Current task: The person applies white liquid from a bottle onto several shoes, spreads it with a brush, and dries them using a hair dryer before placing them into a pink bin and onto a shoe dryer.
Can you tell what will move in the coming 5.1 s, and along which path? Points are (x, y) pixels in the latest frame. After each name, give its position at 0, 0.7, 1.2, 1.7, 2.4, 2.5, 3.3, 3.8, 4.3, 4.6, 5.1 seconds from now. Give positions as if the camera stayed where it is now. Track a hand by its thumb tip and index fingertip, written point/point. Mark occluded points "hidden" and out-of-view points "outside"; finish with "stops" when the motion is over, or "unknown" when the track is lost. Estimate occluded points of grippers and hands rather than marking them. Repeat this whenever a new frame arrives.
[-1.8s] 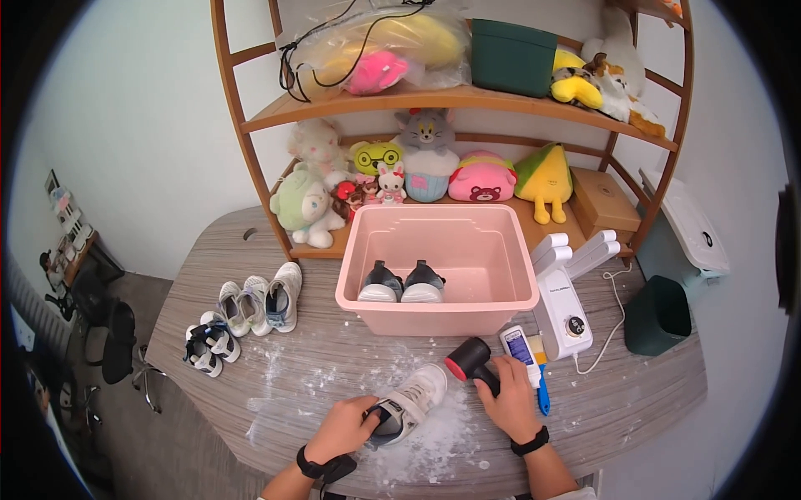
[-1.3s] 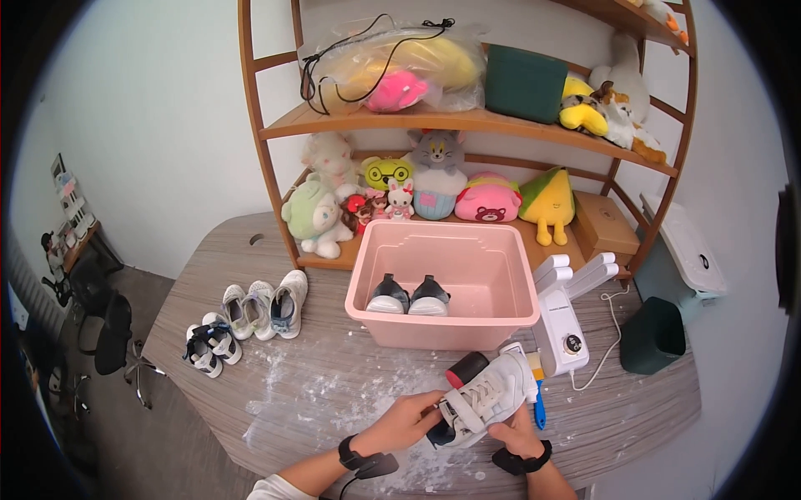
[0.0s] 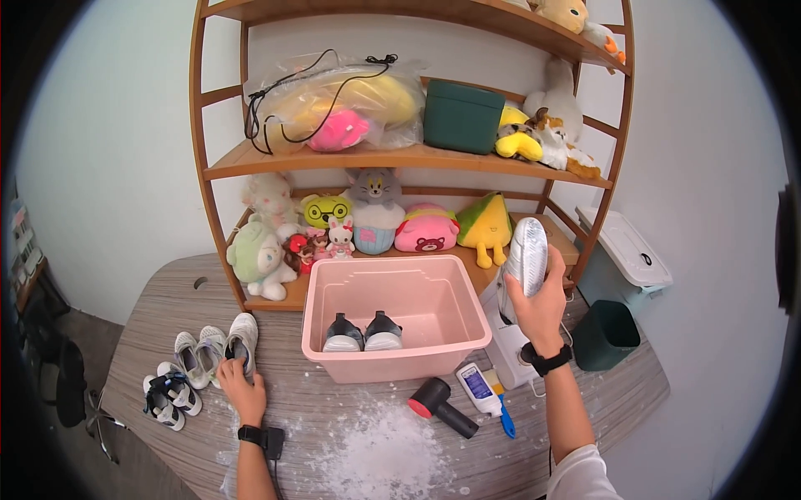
white velcro sneaker with navy lining: (526, 260) (507, 257) (518, 274) (507, 281) stops
white velcro sneaker with navy lining: (242, 341) (241, 343) (241, 343) (242, 343) (249, 361) (252, 376) (392, 417) (395, 412) (376, 412) stops
black and red hair dryer: (437, 403) (437, 403) (437, 403) (437, 403) (437, 403) (437, 403) (446, 397) (443, 387) stops
left hand: (254, 376)/(242, 362) (252, 376)/(242, 363) (252, 376)/(242, 362) (252, 377)/(243, 363) (248, 386)/(239, 378) (246, 399)/(236, 390) (358, 439)/(362, 426) (381, 430)/(372, 390) (376, 436)/(373, 399) stops
right hand: (510, 279)/(552, 246) (496, 253)/(521, 228) (498, 295)/(537, 269) (489, 301)/(526, 274) (518, 368)/(533, 347) (509, 378)/(522, 359) (470, 403)/(475, 393) (445, 409)/(449, 393) (378, 418)/(382, 393) (383, 419)/(390, 396) (382, 418)/(391, 394)

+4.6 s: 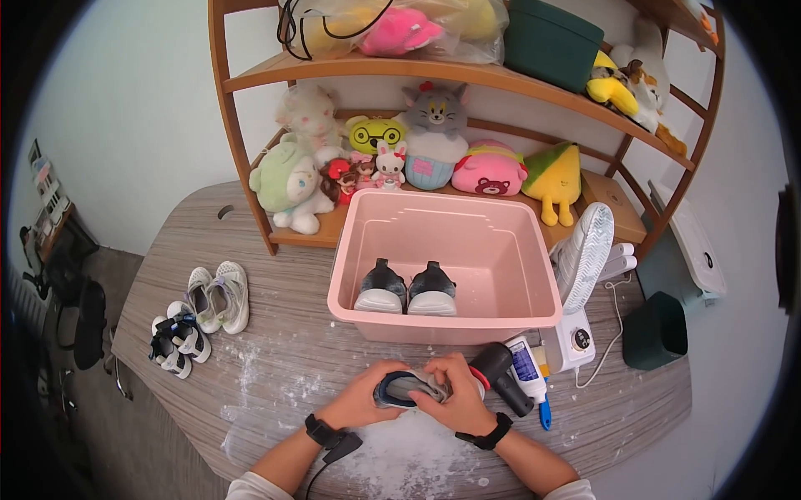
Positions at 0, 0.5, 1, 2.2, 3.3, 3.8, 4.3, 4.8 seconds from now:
white velcro sneaker with navy lining: (413, 389) (413, 389) (412, 376) (413, 383) (420, 377) (417, 375) (410, 374) (410, 369)
blue-handled brush: (543, 391) (543, 391) (543, 391) (543, 391) (546, 394) (564, 386) (451, 412) (434, 404)
left hand: (402, 411)/(407, 368) (402, 410)/(406, 369) (403, 397)/(392, 360) (405, 405)/(398, 372) (390, 385)/(385, 364) (390, 383)/(384, 361) (390, 381)/(383, 361) (370, 365)/(383, 365)
right hand: (415, 396)/(428, 369) (414, 394)/(430, 367) (432, 390)/(450, 388) (444, 380)/(457, 376) (543, 411)/(555, 388) (576, 406)/(584, 394) (472, 421)/(482, 419) (420, 389)/(426, 388)

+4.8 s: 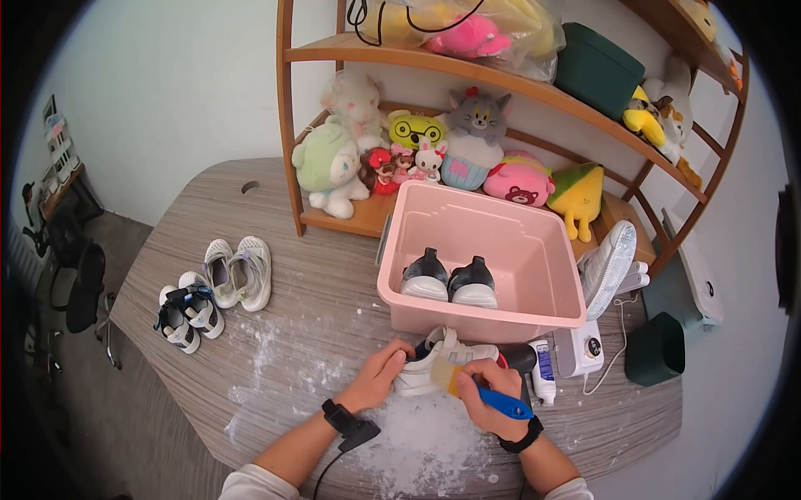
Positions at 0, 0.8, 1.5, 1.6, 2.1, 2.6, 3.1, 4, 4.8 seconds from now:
blue-handled brush: (479, 391) (444, 400) (441, 398) (450, 390) (491, 372) (498, 383) (513, 365) (483, 386) (516, 358)
left hand: (402, 353)/(412, 355) (399, 349)/(406, 358) (399, 348)/(406, 357) (399, 348)/(406, 355) (416, 364)/(407, 355) (418, 376)/(410, 357) (417, 376)/(411, 359) (415, 369)/(408, 355) (416, 380)/(413, 360)
right hand: (458, 378)/(465, 377) (426, 405)/(437, 386) (425, 403)/(430, 382) (435, 392)/(440, 374) (480, 364)/(483, 350) (466, 371)/(469, 353) (492, 354)/(493, 342) (462, 381)/(460, 365) (499, 362)/(499, 357)

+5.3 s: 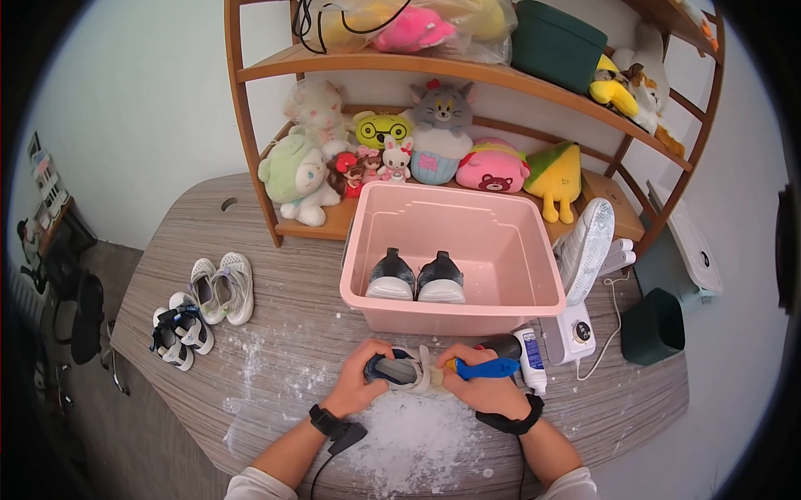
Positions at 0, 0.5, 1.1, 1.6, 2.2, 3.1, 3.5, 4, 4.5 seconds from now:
white velcro sneaker with navy lining: (416, 371) (416, 372) (417, 371) (420, 372) (417, 373) (394, 408) stops
blue-handled brush: (469, 369) (483, 373) (481, 370) (488, 355) (494, 368) (464, 371) (441, 375) (434, 408) (430, 416)
left hand: (383, 383)/(391, 358) (383, 383)/(391, 358) (383, 383)/(389, 358) (384, 384)/(392, 355) (379, 359)/(373, 343) (385, 375)/(396, 357) (391, 376)/(392, 359) (386, 374)/(403, 358) (383, 377)/(404, 361)
right hand: (448, 374)/(444, 364) (446, 374)/(446, 364) (445, 364)/(443, 357) (463, 359)/(464, 354) (471, 381)/(470, 375) (432, 379)/(431, 360) (420, 384)/(419, 363) (423, 428)/(419, 414) (416, 420)/(409, 401)

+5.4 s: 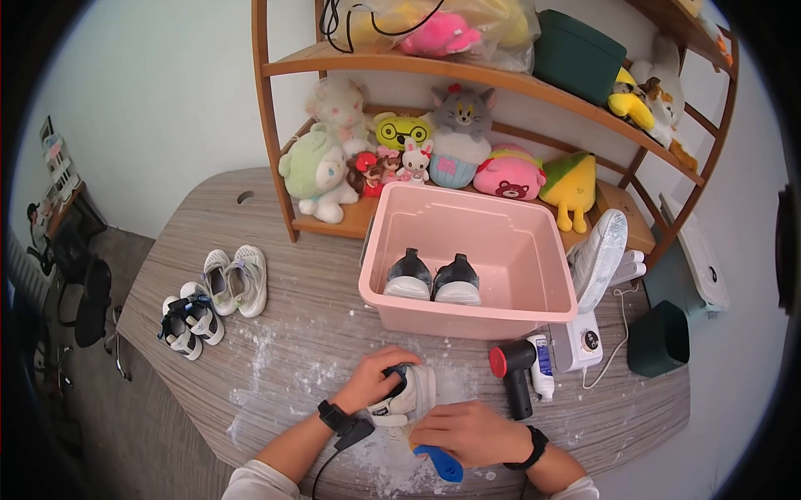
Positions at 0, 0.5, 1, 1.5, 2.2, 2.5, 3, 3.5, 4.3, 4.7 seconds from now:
white velcro sneaker with navy lining: (405, 405) (404, 406) (417, 412) (427, 417) (440, 421) (437, 413) (437, 415) (445, 383) stops
blue-handled brush: (432, 455) (429, 441) (478, 442) (560, 385) (551, 378) (563, 404) stops
white bottle with blue label: (541, 365) (541, 365) (541, 365) (541, 365) (541, 365) (541, 352) (541, 348) (562, 378) (491, 431) (514, 421)
left hand: (394, 377)/(416, 362) (395, 379)/(416, 362) (397, 381)/(413, 363) (411, 376)/(415, 371) (411, 458)/(413, 398) (400, 431)/(397, 388) (409, 441)/(410, 392) (415, 385)/(414, 367) (416, 391)/(399, 385) (415, 395)/(399, 390)
right hand: (437, 448)/(420, 438) (433, 441)/(423, 430) (460, 461)/(462, 439) (562, 412)/(573, 402) (555, 403)/(567, 391) (534, 384)/(549, 371) (540, 372)/(557, 358) (548, 375)/(553, 364) (466, 414)/(479, 391) (485, 418)/(499, 388)

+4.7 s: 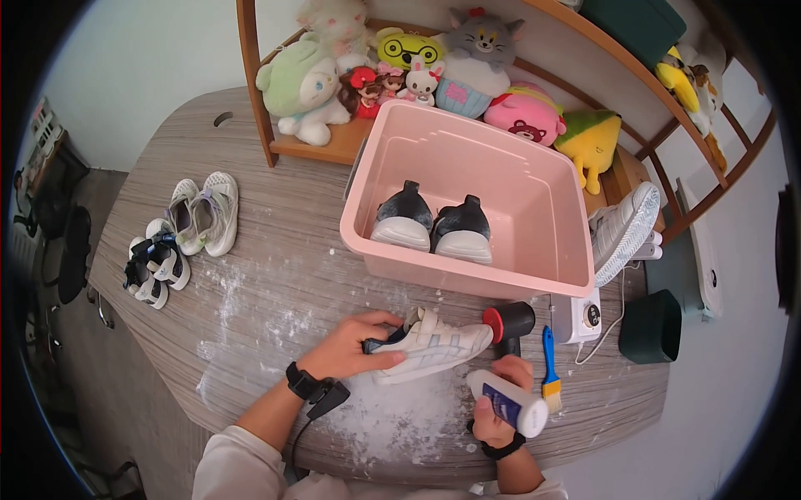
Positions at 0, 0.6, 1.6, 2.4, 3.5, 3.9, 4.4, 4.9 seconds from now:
white velcro sneaker with navy lining: (428, 346) (428, 348) (428, 328) stops
white bottle with blue label: (508, 401) (442, 424) (482, 393) (469, 390) (384, 424) (360, 421) (355, 419) (380, 422)
right hand: (478, 396)/(497, 362) (420, 414)/(427, 394) (455, 393)/(478, 368) (445, 389)/(468, 364) (399, 421)/(378, 403) (387, 418)/(359, 397) (383, 414)/(357, 393) (396, 421)/(376, 395)

